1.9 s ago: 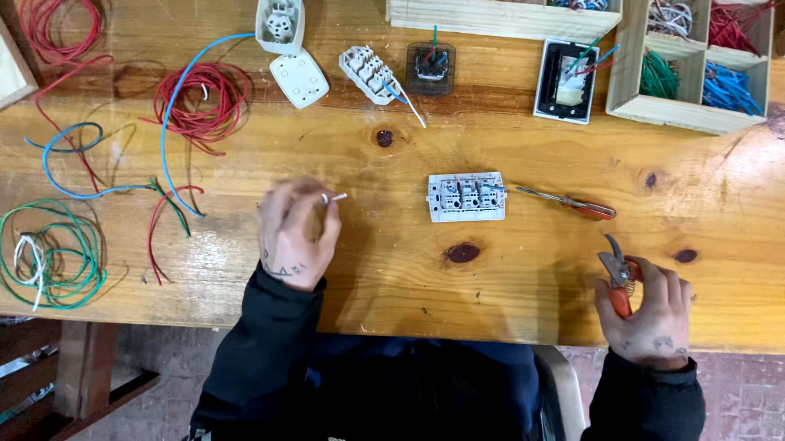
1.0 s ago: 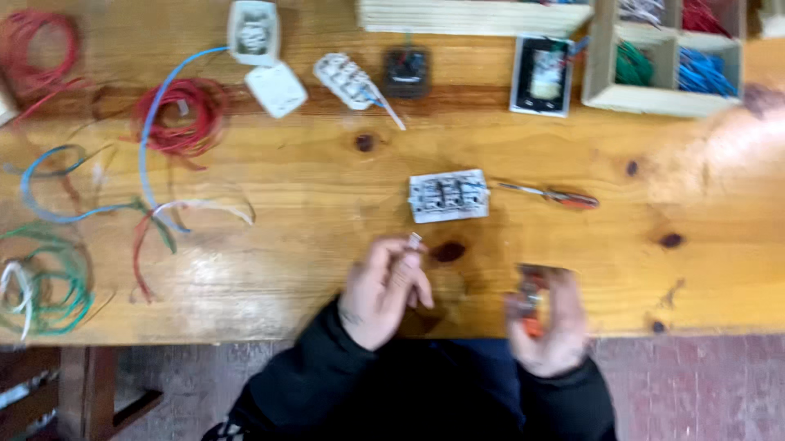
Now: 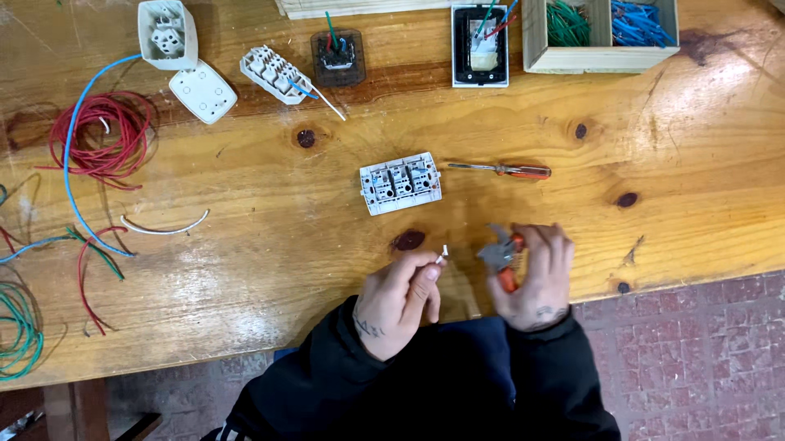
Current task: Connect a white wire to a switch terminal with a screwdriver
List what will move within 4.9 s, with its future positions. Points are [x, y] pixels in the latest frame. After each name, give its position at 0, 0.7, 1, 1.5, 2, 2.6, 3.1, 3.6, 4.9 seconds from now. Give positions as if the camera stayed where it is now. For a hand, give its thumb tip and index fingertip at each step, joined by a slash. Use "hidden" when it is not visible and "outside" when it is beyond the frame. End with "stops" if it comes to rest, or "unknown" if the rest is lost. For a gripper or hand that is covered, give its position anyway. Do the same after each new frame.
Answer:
short white wire: [443, 255] [458, 265] [452, 273] [452, 285] [427, 271] [436, 280] [419, 286] [408, 315] [409, 254]
orange-handled cutters: [505, 256] [549, 207] [549, 207] [549, 207] [549, 207] [549, 207] [549, 207] [549, 207] [548, 219]
left hand: [429, 267]/[444, 270] [454, 273]/[451, 261] [447, 275]/[448, 273] [442, 294]/[443, 303] [419, 267]/[427, 269] [427, 278]/[429, 271] [417, 300]/[417, 297] [392, 303]/[377, 321] [403, 269]/[401, 252]
right hand: [492, 262]/[515, 229] [499, 257]/[488, 245] [463, 262]/[457, 267] [510, 247]/[497, 253] [547, 228]/[544, 219] [437, 288]/[437, 278] [424, 279]/[422, 275] [420, 319]/[420, 313] [552, 256]/[584, 202]

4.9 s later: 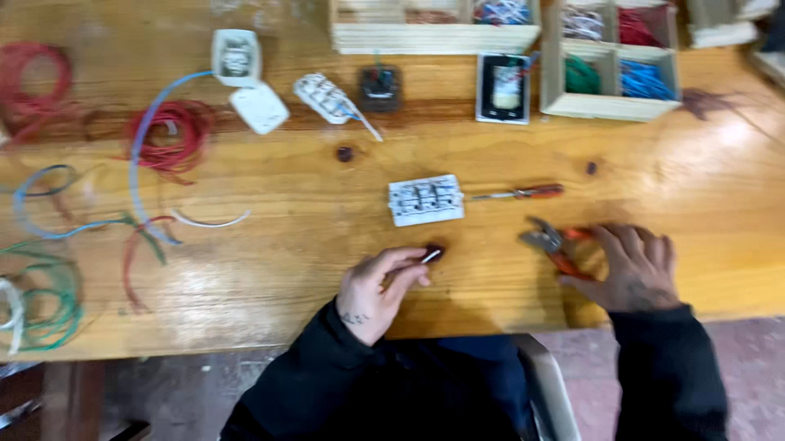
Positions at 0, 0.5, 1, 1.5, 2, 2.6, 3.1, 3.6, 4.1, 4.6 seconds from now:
short white wire: [429, 256] [423, 250] [434, 251] [444, 253] [438, 254] [459, 274] [452, 296] [431, 281] [432, 260] [442, 269]
orange-handled cutters: [556, 243] [527, 284] [451, 277] [457, 281] [530, 259] [579, 238] stops
left hand: [423, 269]/[422, 253] [413, 259]/[416, 248] [428, 265]/[428, 260] [435, 263]/[436, 263] [427, 263]/[434, 255] [453, 274]/[460, 269] [449, 293]/[450, 311] [433, 275]/[438, 287] [424, 258]/[428, 254] [435, 265]/[439, 263]
right hand: [559, 279]/[590, 230] [527, 303]/[528, 261] [454, 298]/[458, 259] [454, 284]/[465, 271] [518, 277]/[544, 236] [475, 277]/[464, 274] [473, 281]/[467, 285] [525, 238]/[518, 236] [508, 249]/[492, 236] [463, 266]/[455, 266]

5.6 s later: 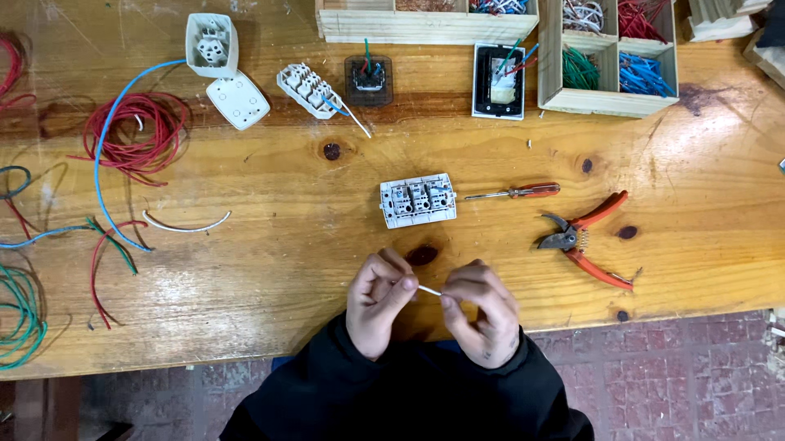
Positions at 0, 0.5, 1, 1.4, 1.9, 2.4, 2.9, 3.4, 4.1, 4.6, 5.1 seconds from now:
short white wire: [428, 290] [431, 300] [431, 279] [435, 275] [430, 277] [432, 252] [420, 211] [423, 219] [421, 219] [420, 216] hidden
left hand: [413, 279]/[400, 289] [414, 288]/[397, 306] [427, 289]/[419, 281] [414, 280]/[425, 276] [415, 274]/[424, 277] [400, 264]/[399, 249] [410, 234]/[395, 196] [412, 235]/[394, 196] [413, 240]/[397, 198] stops
right hand: [443, 295]/[445, 291] [443, 308]/[448, 307] [436, 292]/[432, 273] [449, 275]/[441, 272] [437, 279]/[433, 277] [444, 255]/[437, 248] [426, 215]/[421, 210] [427, 223]/[425, 217] [429, 220]/[425, 214] [427, 217]/[425, 213] [425, 216]/[417, 215]

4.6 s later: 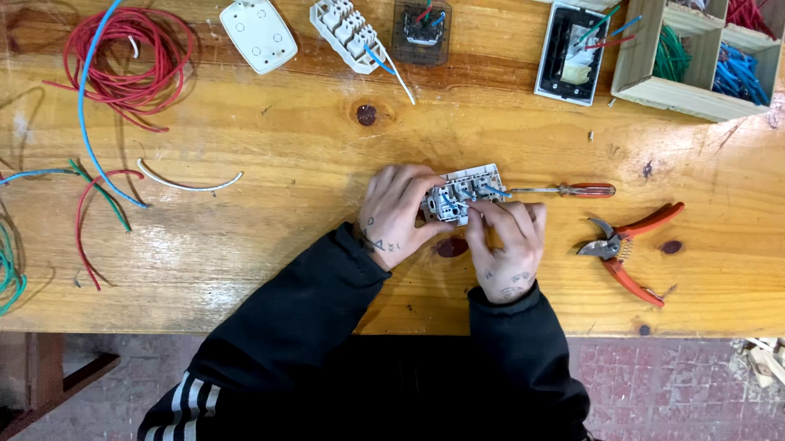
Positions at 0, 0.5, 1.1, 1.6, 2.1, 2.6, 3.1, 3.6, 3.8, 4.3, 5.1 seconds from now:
short white wire: [464, 205] hidden hidden hidden hidden [467, 204] [463, 204] [458, 202] [458, 205] [476, 221] [504, 246]
white triple switch: [464, 195] [462, 196] [463, 200] [458, 205] [463, 199] [467, 200] [462, 200] [463, 199] [460, 198] [462, 203] [468, 213]
left hand: [447, 228]/[441, 182] [451, 227]/[442, 182] [452, 225]/[450, 190] [439, 227]/[430, 216] [455, 216]/[449, 209] [454, 208]/[450, 203] [453, 212]/[451, 205] [455, 212]/[449, 205] [453, 212]/[448, 206] [457, 239]/[449, 237] [461, 248]/[449, 248]
right hand: [471, 207]/[471, 204] [472, 208]/[463, 206] [485, 208]/[466, 202] [479, 211]/[461, 205] [474, 213]/[457, 205] [481, 205]/[483, 202] [486, 206]/[481, 198] [472, 201]/[470, 196] [473, 202]/[471, 199] [474, 218]/[471, 213] [497, 233]/[502, 234]

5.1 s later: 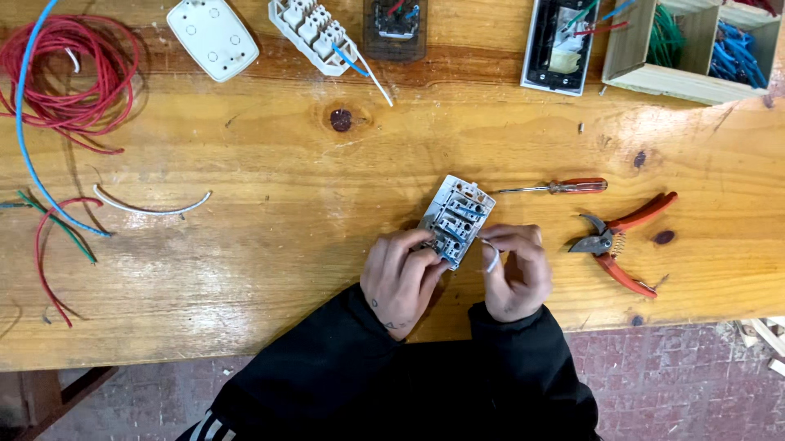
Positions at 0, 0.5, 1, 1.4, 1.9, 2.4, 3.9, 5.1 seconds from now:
short white wire: [493, 256] [526, 345] [526, 385] [508, 358] [488, 321] [487, 305] hidden [490, 331]
left hand: [448, 258]/[436, 259] [496, 339]/[498, 330] [507, 370]/[506, 365] [502, 381]/[499, 347] [471, 332]/[470, 334] [475, 331]/[483, 312] [450, 257]/[440, 212] [488, 339]/[493, 330]
right hand: [485, 242]/[490, 243] [514, 336]/[510, 333] [505, 370]/[520, 366] [501, 341]/[515, 347] [497, 351]/[495, 312] [469, 320]/[485, 293] [459, 258]/[475, 239] [477, 336]/[483, 334]

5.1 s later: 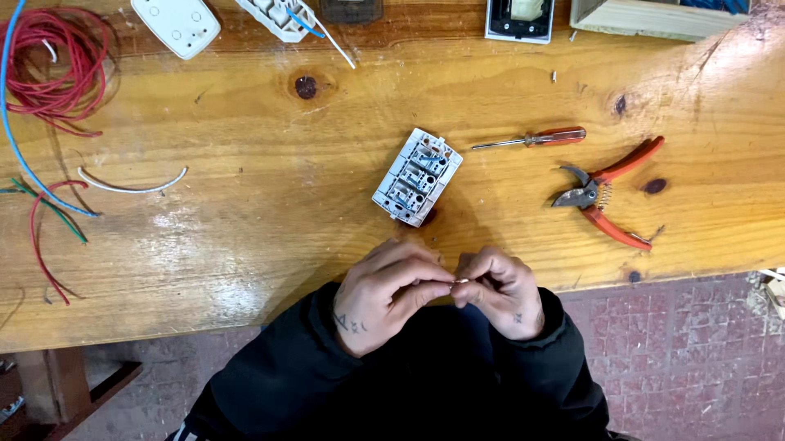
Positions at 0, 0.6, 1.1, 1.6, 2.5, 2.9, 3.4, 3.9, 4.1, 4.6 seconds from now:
short white wire: [461, 281] [459, 286] [461, 290] [456, 290] [452, 281] [446, 283] [455, 306] [445, 276] [442, 281] hidden
left hand: [452, 283]/[457, 274] [446, 280]/[441, 294] [448, 293]/[458, 297] [442, 279]/[448, 279] [434, 271]/[437, 262] [440, 279]/[444, 280] [441, 284]/[450, 288] [434, 282]/[440, 275] [436, 278]/[439, 274] [435, 283]/[433, 281]
right hand: [453, 291]/[460, 290] [451, 296]/[458, 294] [459, 296]/[464, 300] [461, 273]/[468, 292] [458, 272]/[460, 288] [453, 283]/[453, 293] [463, 289]/[467, 300] [442, 282]/[450, 273] [437, 281]/[442, 280] [441, 287]/[433, 274]

